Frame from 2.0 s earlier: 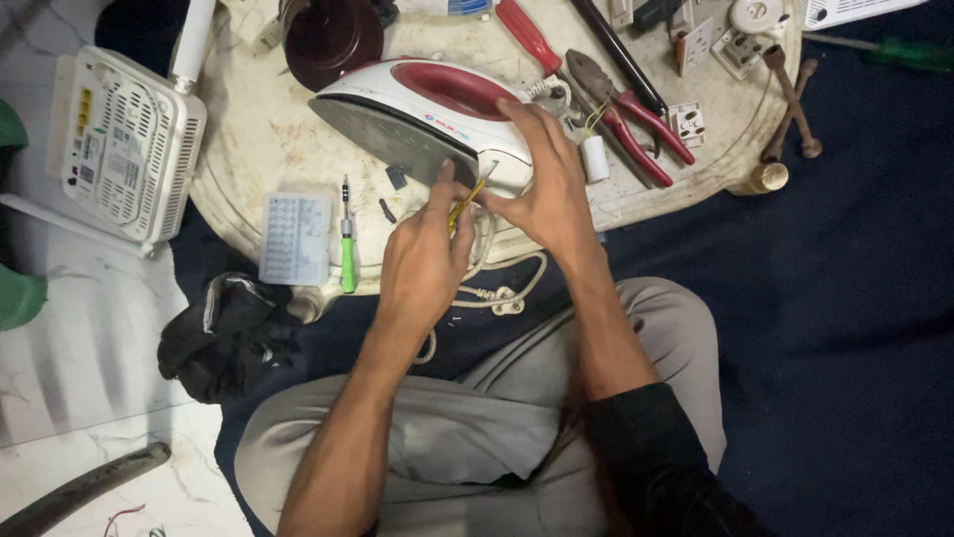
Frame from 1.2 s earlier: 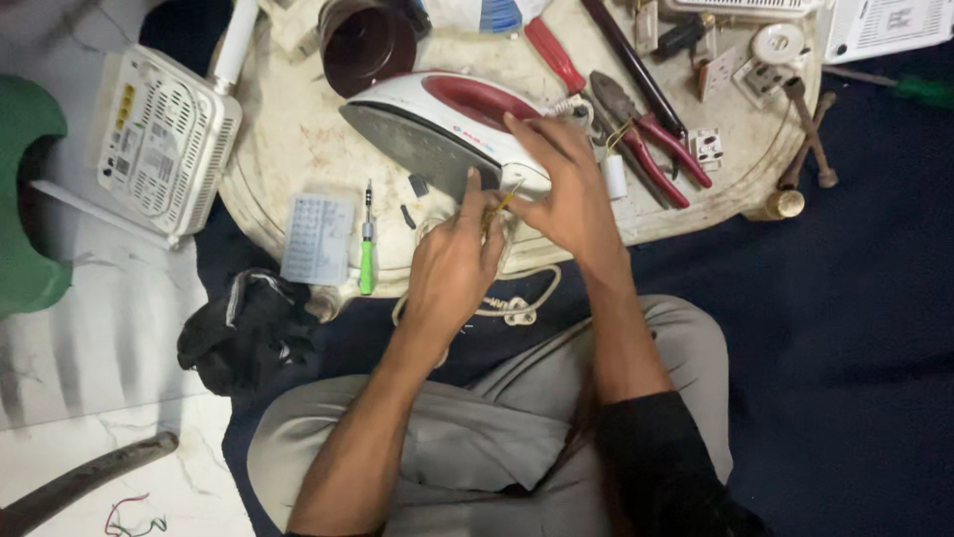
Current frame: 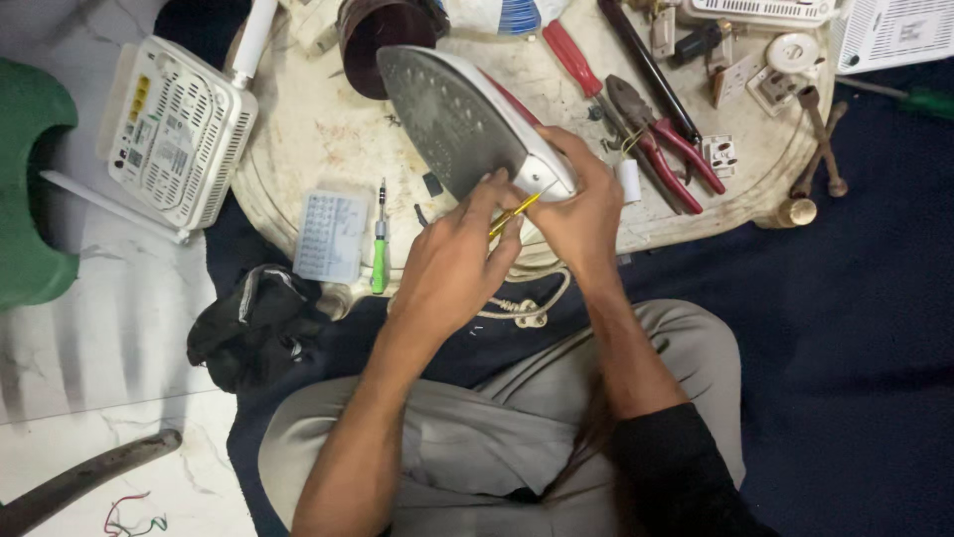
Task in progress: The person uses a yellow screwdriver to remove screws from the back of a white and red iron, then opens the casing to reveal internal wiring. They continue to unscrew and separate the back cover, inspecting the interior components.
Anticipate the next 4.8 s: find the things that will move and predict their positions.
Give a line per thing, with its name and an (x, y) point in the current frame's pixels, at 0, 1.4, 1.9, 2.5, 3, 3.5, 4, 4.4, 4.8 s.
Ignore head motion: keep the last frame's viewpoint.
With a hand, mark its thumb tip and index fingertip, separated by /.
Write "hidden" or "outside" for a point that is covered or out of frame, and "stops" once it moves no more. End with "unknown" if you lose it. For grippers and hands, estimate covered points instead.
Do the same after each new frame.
white and red iron: (470, 127) (469, 120) (466, 125) (451, 134) (460, 140) (443, 138) (449, 136) (449, 141) (455, 143)
yellow screwdriver: (514, 213) (487, 214) (485, 208) (497, 191) (441, 200) (421, 187) (445, 195) stops
white back cover of the iron: (541, 179) (515, 195) (523, 190) (517, 195) (487, 221) (485, 222) (487, 204) stops
left hand: (515, 222)/(502, 168) (482, 226)/(472, 213) (483, 219)/(471, 213) (485, 215)/(486, 191) (435, 217)/(426, 197) (435, 188)/(428, 174) (479, 208)/(455, 192) stops
right hand: (505, 187)/(540, 133) (494, 200)/(531, 136) (504, 193)/(536, 143) (496, 199)/(509, 119) (484, 214)/(504, 139) (482, 241)/(494, 141) (474, 231)/(497, 131) (488, 235)/(501, 136) (490, 239)/(502, 145)

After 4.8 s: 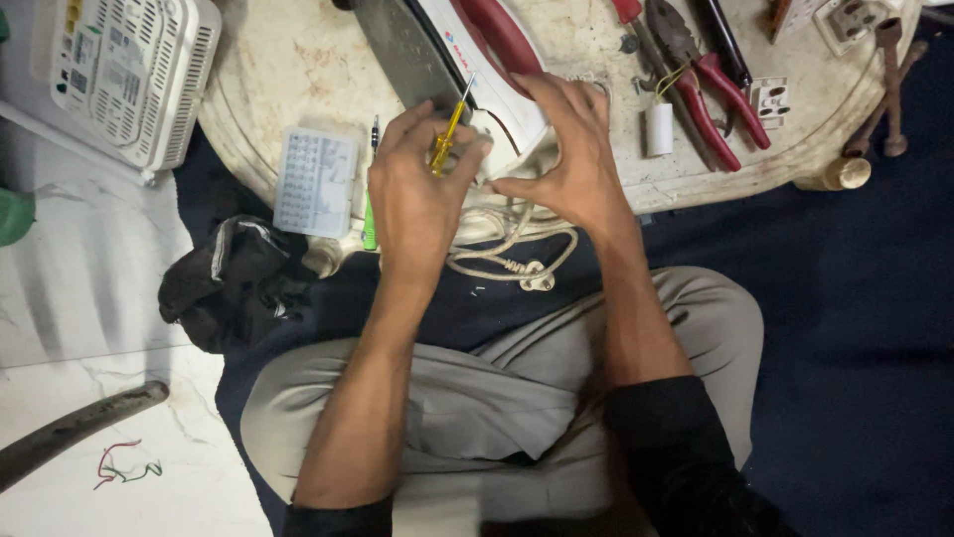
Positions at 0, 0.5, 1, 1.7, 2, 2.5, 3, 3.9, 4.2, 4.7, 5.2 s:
white and red iron: (459, 72) (472, 80) (483, 78) (505, 116) (507, 131) (513, 89) (511, 86) (529, 75) (547, 67) (512, 79) (475, 92)
yellow screwdriver: (450, 131) (447, 139) (422, 141) (382, 126) (386, 123) (390, 81) (385, 94) (388, 96) (421, 70) (431, 110) (503, 269)
white back cover of the iron: (496, 149) (497, 150) (504, 150) (501, 162) (515, 157) (512, 104) (510, 97) (527, 90) (545, 79) (509, 87) (471, 106)
left hand: (482, 147)/(460, 133) (492, 186)/(466, 141) (468, 180)/(449, 144) (476, 172)/(425, 142) (483, 154)/(436, 125) (480, 102)/(420, 80) (491, 111)/(407, 66) (490, 106)/(435, 45) (518, 87)/(456, 38) (449, 165)/(415, 60) (504, 289)/(487, 267)
right hand: (495, 190)/(515, 76) (493, 185)/(522, 83) (504, 187)/(527, 97) (499, 215)/(544, 107) (511, 258)/(562, 84) (509, 195)/(541, 67) (517, 180)/(574, 79) (535, 194)/(580, 95) (535, 189)/(589, 71) (508, 177)/(555, 86) (481, 188)/(549, 128)

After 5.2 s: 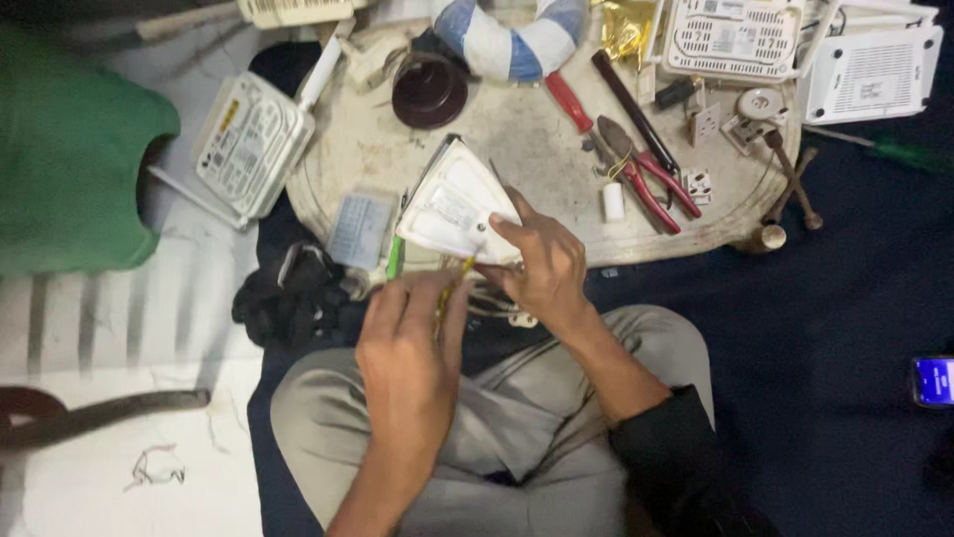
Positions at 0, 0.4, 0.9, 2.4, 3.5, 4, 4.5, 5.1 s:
yellow screwdriver: (458, 279) (468, 252) hidden hidden (464, 251) hidden hidden (464, 244)
left hand: (458, 294)/(448, 275) (470, 275)/(463, 261) (496, 277)/(492, 270) (465, 244)/(462, 285) (448, 271)/(449, 309) (456, 282)/(447, 276) (438, 308)/(436, 294) (459, 269)/(437, 255)
right hand: (467, 262)/(500, 217) (475, 266)/(494, 232) (480, 254)/(499, 220) (469, 265)/(485, 227) (467, 270)/(491, 228) (466, 266)/(486, 228) (462, 274)/(482, 229) (468, 259)/(520, 182)

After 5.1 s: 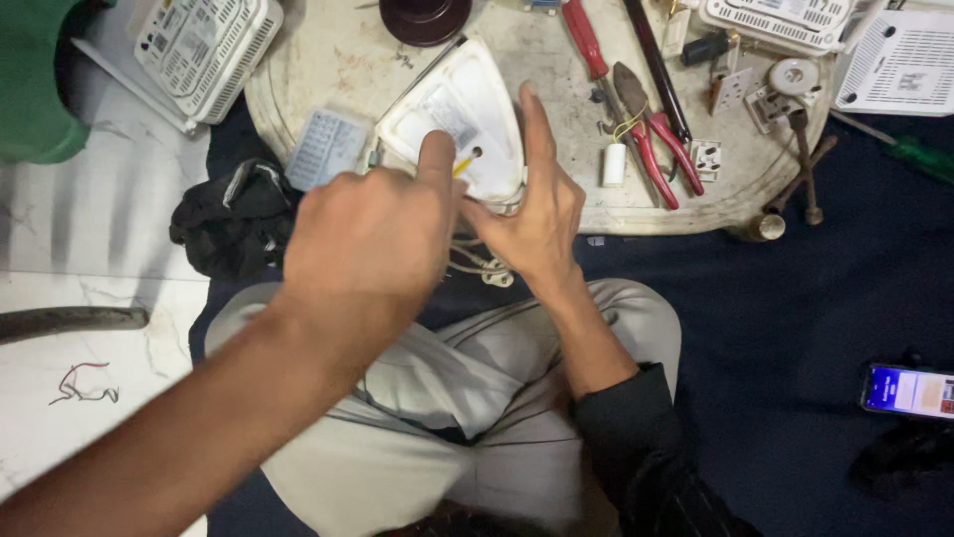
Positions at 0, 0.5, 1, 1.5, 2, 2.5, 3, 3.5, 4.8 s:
yellow screwdriver: (461, 167) (450, 179) (451, 182) hidden hidden hidden hidden hidden (467, 191)
white back cover of the iron: (455, 125) (453, 131) (448, 138) (436, 136) (451, 118) (455, 118) (459, 108) (460, 123) (471, 126)
left hand: (451, 197)/(425, 177) (452, 197)/(418, 208) (449, 206)/(423, 226) (476, 243)/(465, 231) (437, 213)/(437, 201) (478, 217)/(479, 205) (460, 191)/(460, 182) (467, 227)/(458, 212) (487, 201)/(448, 213)
right hand: (457, 188)/(535, 100) (458, 194)/(512, 93) (459, 198)/(508, 102) (484, 172)/(502, 107) (452, 180)/(499, 94) (487, 157)/(513, 72) (459, 184)/(505, 80) (486, 170)/(526, 80) (482, 182)/(537, 88)

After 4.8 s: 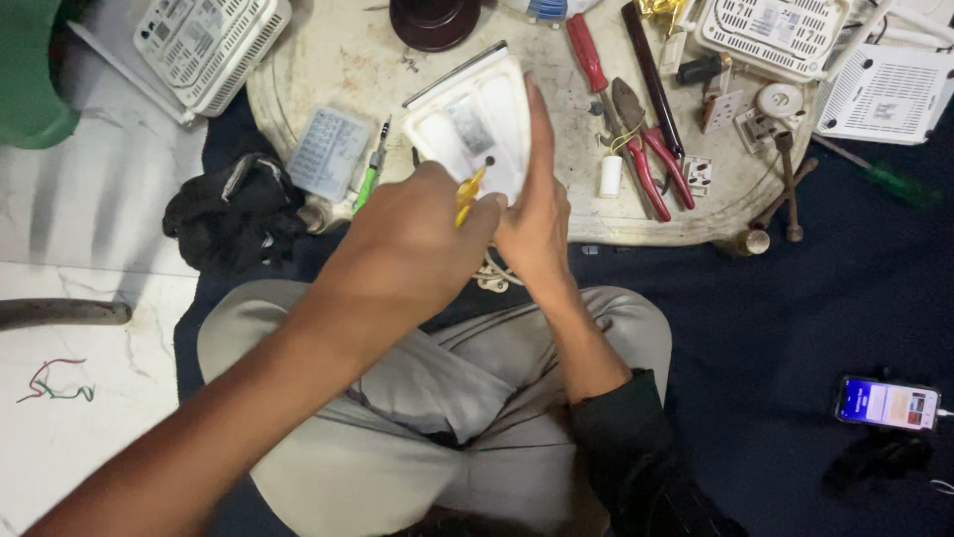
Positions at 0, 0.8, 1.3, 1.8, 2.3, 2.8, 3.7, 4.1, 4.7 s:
white and red iron: (471, 116) (467, 116) (461, 115) (468, 114) (472, 111) (478, 100) (480, 79) (487, 77) (488, 80)
yellow screwdriver: (470, 191) (472, 183) (472, 174) (453, 155) (432, 135) (409, 113) (455, 120) stops
white back cover of the iron: (473, 127) (468, 129) (462, 125) (468, 124) (472, 121) (469, 125) (475, 111) (482, 109) (484, 110)
left hand: (490, 202)/(449, 213) (464, 208)/(475, 232) (473, 205)/(448, 198) (456, 220)/(453, 206) (450, 204)/(447, 188) (403, 145)/(405, 150) (460, 135)/(449, 106) stops
right hand: (480, 182)/(541, 91) (450, 191)/(528, 88) (462, 179)/(524, 88) (477, 170)/(542, 86) (475, 167)/(543, 92) (449, 175)/(527, 75) (455, 170)/(531, 71) stops

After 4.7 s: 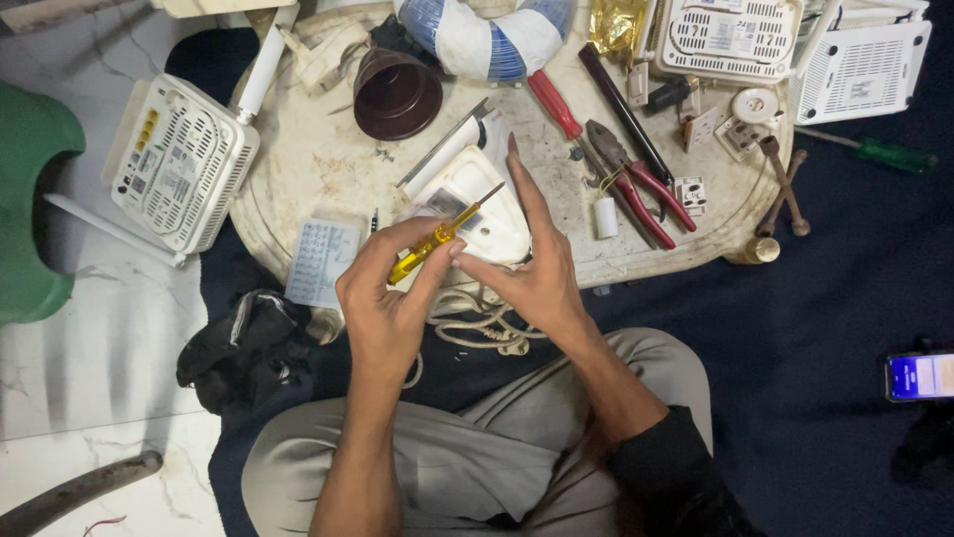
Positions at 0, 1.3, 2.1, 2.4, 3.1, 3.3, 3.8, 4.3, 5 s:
yellow screwdriver: (443, 234) (394, 220) (392, 217) (405, 219) (391, 220) (378, 215) (330, 214) stops
white back cover of the iron: (473, 209) (464, 226) (458, 221) (470, 220) (458, 219) (449, 207) (401, 206) (384, 216) (396, 229)
left hand: (452, 247)/(432, 221) (413, 225)/(412, 209) (416, 224)/(403, 198) (433, 234)/(415, 199) (410, 228)/(398, 198) (402, 227)/(392, 199) (361, 221)/(359, 201) (366, 231)/(360, 199) (370, 234)/(368, 206)
right hand: (458, 260)/(518, 153) (452, 278)/(491, 171) (465, 276)/(498, 167) (473, 268)/(507, 158) (462, 266)/(509, 160) (464, 256)/(514, 156) (464, 269)/(511, 153) (476, 253)/(510, 160) (491, 244)/(526, 168)

